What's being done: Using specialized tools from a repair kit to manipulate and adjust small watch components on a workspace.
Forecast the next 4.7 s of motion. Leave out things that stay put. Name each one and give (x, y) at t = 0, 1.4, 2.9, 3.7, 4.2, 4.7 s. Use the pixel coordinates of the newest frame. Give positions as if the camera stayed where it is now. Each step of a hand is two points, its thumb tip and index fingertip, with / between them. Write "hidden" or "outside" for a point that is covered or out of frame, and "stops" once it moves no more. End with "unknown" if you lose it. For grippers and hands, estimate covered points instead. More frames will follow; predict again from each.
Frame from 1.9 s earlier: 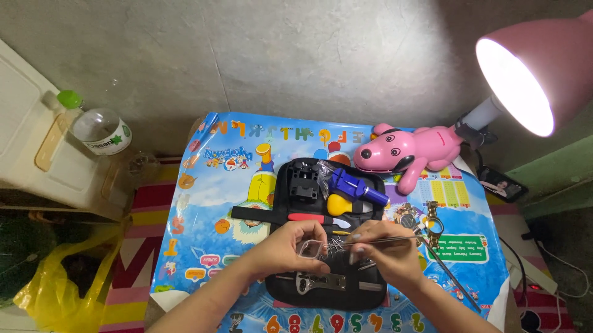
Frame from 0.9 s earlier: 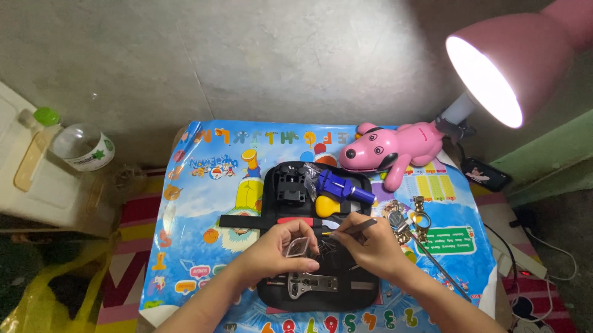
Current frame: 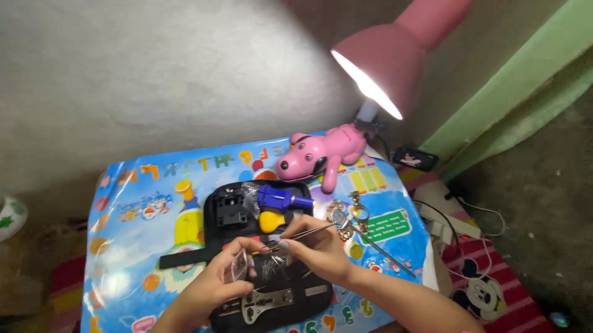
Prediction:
small clear plastic box: (239, 265) (252, 263) (253, 261) stops
left hand: (250, 289)/(265, 255) (267, 278)/(265, 252) (266, 278)/(270, 250) (268, 287)/(275, 255) (268, 280)/(273, 254) (268, 281)/(273, 254)
right hand: (281, 242)/(285, 241) (280, 238)/(284, 238) (285, 252)/(292, 252) (284, 255)/(287, 250) (283, 253)/(287, 256) (294, 240)/(299, 240)

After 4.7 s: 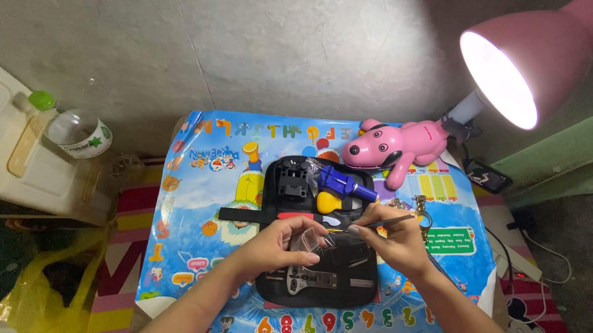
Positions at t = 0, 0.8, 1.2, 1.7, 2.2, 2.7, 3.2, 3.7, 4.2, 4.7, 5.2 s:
metal tweezers: (375, 225) (359, 218) (356, 224) (374, 216) (376, 221) (359, 220) (354, 228) (369, 216) (374, 212) (351, 228) (354, 226)
right hand: (352, 228)/(357, 229) (341, 231)/(346, 233) (339, 237)/(343, 240) (355, 224)/(361, 227) (355, 226)/(357, 231) (341, 234)/(346, 234) (339, 239)/(343, 241) (349, 221)/(355, 243) (354, 215)/(356, 221) (332, 240)/(337, 240) (336, 234)/(341, 236)

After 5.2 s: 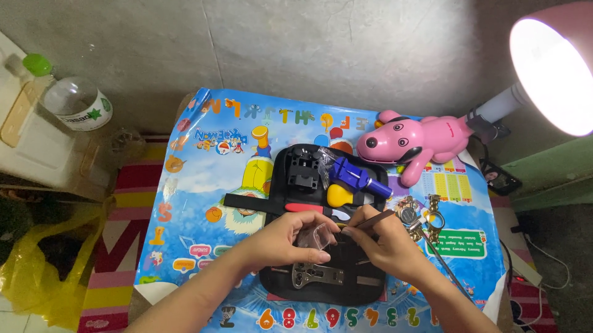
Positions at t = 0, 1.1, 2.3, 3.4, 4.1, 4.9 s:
metal tweezers: (367, 223) (402, 222) (384, 243) (374, 246) (370, 238) (380, 244)
right hand: (347, 230)/(352, 232) (382, 223)/(379, 221) (364, 245)/(356, 241) (359, 251)/(349, 249) (349, 239)/(353, 236) (356, 243)/(361, 241)

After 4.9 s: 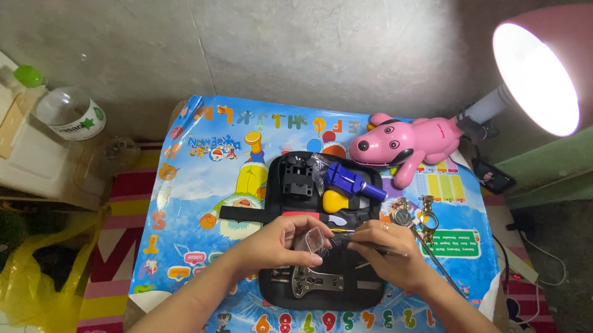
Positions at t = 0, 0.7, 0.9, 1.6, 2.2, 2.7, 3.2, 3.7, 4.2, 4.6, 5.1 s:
metal tweezers: (372, 245) (370, 246) (368, 245) (381, 237) (366, 246) (376, 243) (408, 234) (393, 230) (386, 236) (363, 231) (355, 239)
right hand: (349, 244)/(353, 242) (344, 244)/(349, 243) (342, 242)/(347, 241) (362, 241)/(359, 233) (344, 245)/(351, 248) (350, 242)/(356, 243) (384, 228)/(375, 220) (370, 259)/(373, 257) (359, 266)/(365, 253) (350, 258)/(336, 234) (358, 271)/(355, 250)

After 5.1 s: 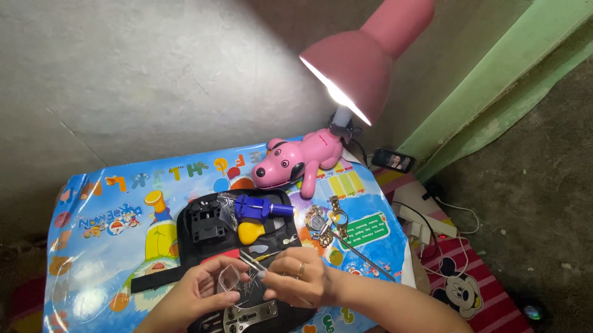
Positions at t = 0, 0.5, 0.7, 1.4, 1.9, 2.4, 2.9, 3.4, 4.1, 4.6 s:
metal tweezers: (258, 266) (260, 274) (263, 275) (262, 282) (265, 281) (265, 278) (264, 278) (287, 270) (274, 263) (273, 269)
left hand: (240, 296)/(249, 269) (241, 295)/(247, 267) (241, 296)/(249, 269) (236, 291)/(244, 266) (237, 295)/(245, 270) (236, 292)/(244, 266) (236, 293)/(244, 267) (238, 292)/(246, 267) (229, 288)/(239, 264) (241, 294)/(249, 268)
right hand: (265, 295)/(262, 276) (277, 292)/(259, 285) (271, 287)/(258, 280) (261, 306)/(265, 290) (264, 294)/(267, 284) (261, 285)/(265, 279) (258, 292)/(259, 281) (265, 272)/(262, 261) (257, 272)/(263, 272) (264, 277)/(259, 275)

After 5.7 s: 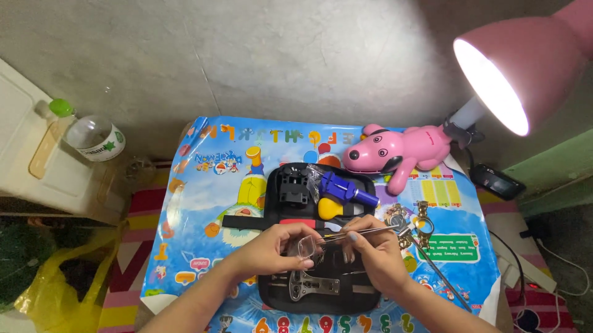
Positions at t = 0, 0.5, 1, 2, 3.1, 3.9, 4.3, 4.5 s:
metal tweezers: (361, 232) (354, 234) (362, 224) (351, 240) (368, 223) (368, 230) (362, 236) (362, 236)
right hand: (350, 233)/(347, 236) (336, 240)/(339, 243) (355, 224)/(357, 231) (329, 246)/(332, 245) (367, 221)/(366, 228) (352, 230)/(356, 236) (345, 241)/(348, 244) (344, 242)/(349, 245)

